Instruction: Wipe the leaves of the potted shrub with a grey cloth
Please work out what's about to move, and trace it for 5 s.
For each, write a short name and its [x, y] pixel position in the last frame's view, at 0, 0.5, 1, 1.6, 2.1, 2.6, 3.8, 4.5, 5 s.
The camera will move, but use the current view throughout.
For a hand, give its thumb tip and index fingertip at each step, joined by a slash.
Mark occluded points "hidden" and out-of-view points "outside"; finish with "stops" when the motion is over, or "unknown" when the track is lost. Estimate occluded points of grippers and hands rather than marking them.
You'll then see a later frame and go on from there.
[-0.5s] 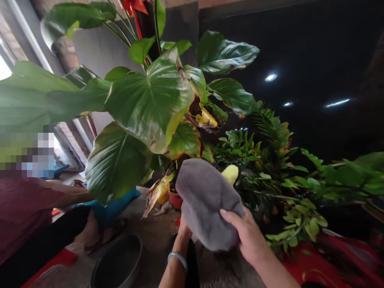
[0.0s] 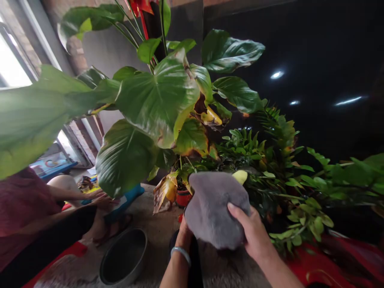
grey cloth with yellow backing: [218, 209] [238, 224] [242, 212] [260, 198] [268, 213] [269, 224] [241, 218] [248, 221] [245, 243]
right hand: [227, 204]/[224, 204] [251, 216]/[247, 215] [251, 213]/[251, 209] [271, 201]/[268, 197] [282, 214]/[278, 208] [282, 221]/[279, 217] [255, 217]/[249, 211] [256, 230]/[250, 224] [254, 254]/[250, 248]

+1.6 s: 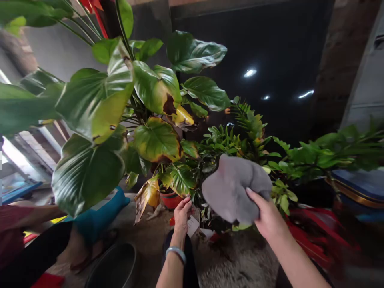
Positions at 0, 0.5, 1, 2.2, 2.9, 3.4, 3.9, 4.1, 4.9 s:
grey cloth with yellow backing: [236, 189] [243, 201] [245, 210] [221, 210] [226, 212] [226, 232] [229, 205] [218, 178] [236, 231]
right hand: [243, 190]/[243, 187] [253, 199]/[252, 195] [254, 205]/[253, 202] [232, 207]/[228, 202] [233, 218]/[229, 214] [233, 240]/[230, 236] [247, 192]/[244, 187] [245, 196]/[241, 192] [251, 199]/[244, 203]

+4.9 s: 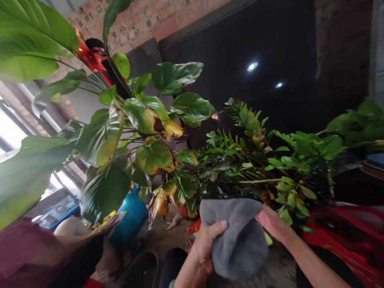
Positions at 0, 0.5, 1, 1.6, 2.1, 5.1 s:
grey cloth with yellow backing: [235, 236] [230, 245] [204, 236] [214, 251] hidden [233, 202]
left hand: [224, 220]/[223, 213] [218, 225]/[219, 220] [193, 219]/[199, 221] [204, 234]/[209, 235] unknown
right hand: [255, 202]/[249, 207] [257, 202]/[250, 205] [256, 204]/[251, 205] [256, 207]/[251, 206] [256, 207]/[250, 206] [257, 200]/[253, 194]

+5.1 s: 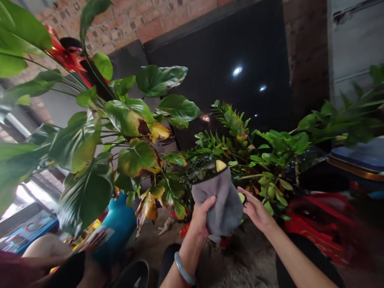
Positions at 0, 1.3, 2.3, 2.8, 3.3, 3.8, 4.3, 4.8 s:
grey cloth with yellow backing: [220, 200] [227, 212] [203, 259] [207, 260] [218, 252] [220, 210] [219, 191] [211, 191]
left hand: [214, 199]/[212, 196] [216, 203]/[215, 195] [195, 246]/[194, 235] [202, 246]/[201, 244] [210, 240]/[206, 235] [215, 207]/[216, 206] [218, 191]/[215, 189] [210, 195]/[207, 193]
right hand: [242, 196]/[239, 191] [254, 193]/[242, 198] [253, 198]/[242, 200] [250, 198]/[239, 200] [252, 198]/[241, 199] [256, 195]/[245, 199] [258, 195]/[246, 199] [253, 198]/[243, 200]

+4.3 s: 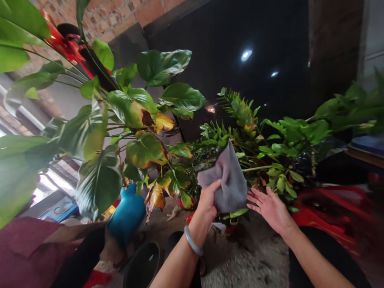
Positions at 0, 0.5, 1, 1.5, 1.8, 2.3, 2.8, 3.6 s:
grey cloth with yellow backing: [225, 182] [217, 181] [185, 180] [180, 188] [200, 225] [191, 221] [201, 222] [207, 215]
left hand: [223, 182]/[221, 180] [215, 186]/[212, 183] [180, 188]/[178, 188] [176, 190]/[173, 188] [192, 215]/[188, 210] [186, 212]/[184, 211] [198, 216]/[196, 212] [197, 218]/[194, 213]
right hand: [266, 186]/[253, 190] [260, 189]/[250, 191] stops

